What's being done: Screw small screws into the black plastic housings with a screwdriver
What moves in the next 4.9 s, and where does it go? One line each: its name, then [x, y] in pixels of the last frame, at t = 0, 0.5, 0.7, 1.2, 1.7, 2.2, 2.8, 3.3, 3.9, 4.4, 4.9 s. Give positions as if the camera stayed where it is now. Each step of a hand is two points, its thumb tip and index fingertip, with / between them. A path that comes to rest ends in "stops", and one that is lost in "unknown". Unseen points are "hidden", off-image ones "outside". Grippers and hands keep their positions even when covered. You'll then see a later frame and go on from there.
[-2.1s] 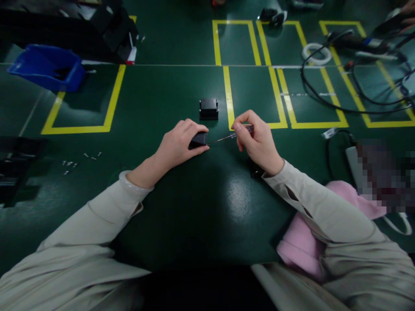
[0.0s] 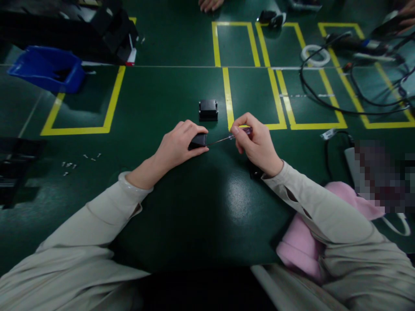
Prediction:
left hand: [206, 148]/[205, 133] [206, 149]/[205, 133] [206, 149]/[205, 133] [206, 149]/[205, 133] [209, 149]/[205, 133] [208, 145]/[204, 126] [209, 147]/[200, 114] [209, 147]/[199, 114] [209, 150]/[207, 135] stops

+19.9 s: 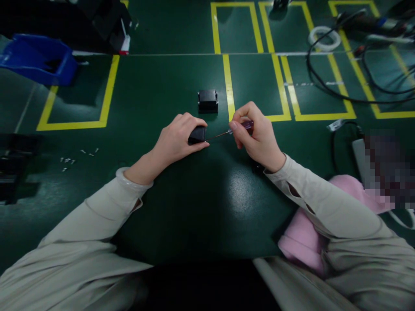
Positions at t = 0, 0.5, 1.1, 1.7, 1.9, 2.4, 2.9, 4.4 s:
right hand: [228, 124]/[232, 126] [225, 121]/[233, 125] [226, 119]/[233, 125] [231, 120]/[234, 118] [231, 117]/[237, 125] [232, 119]/[234, 122] [229, 121]/[233, 126] [234, 122]/[232, 121]

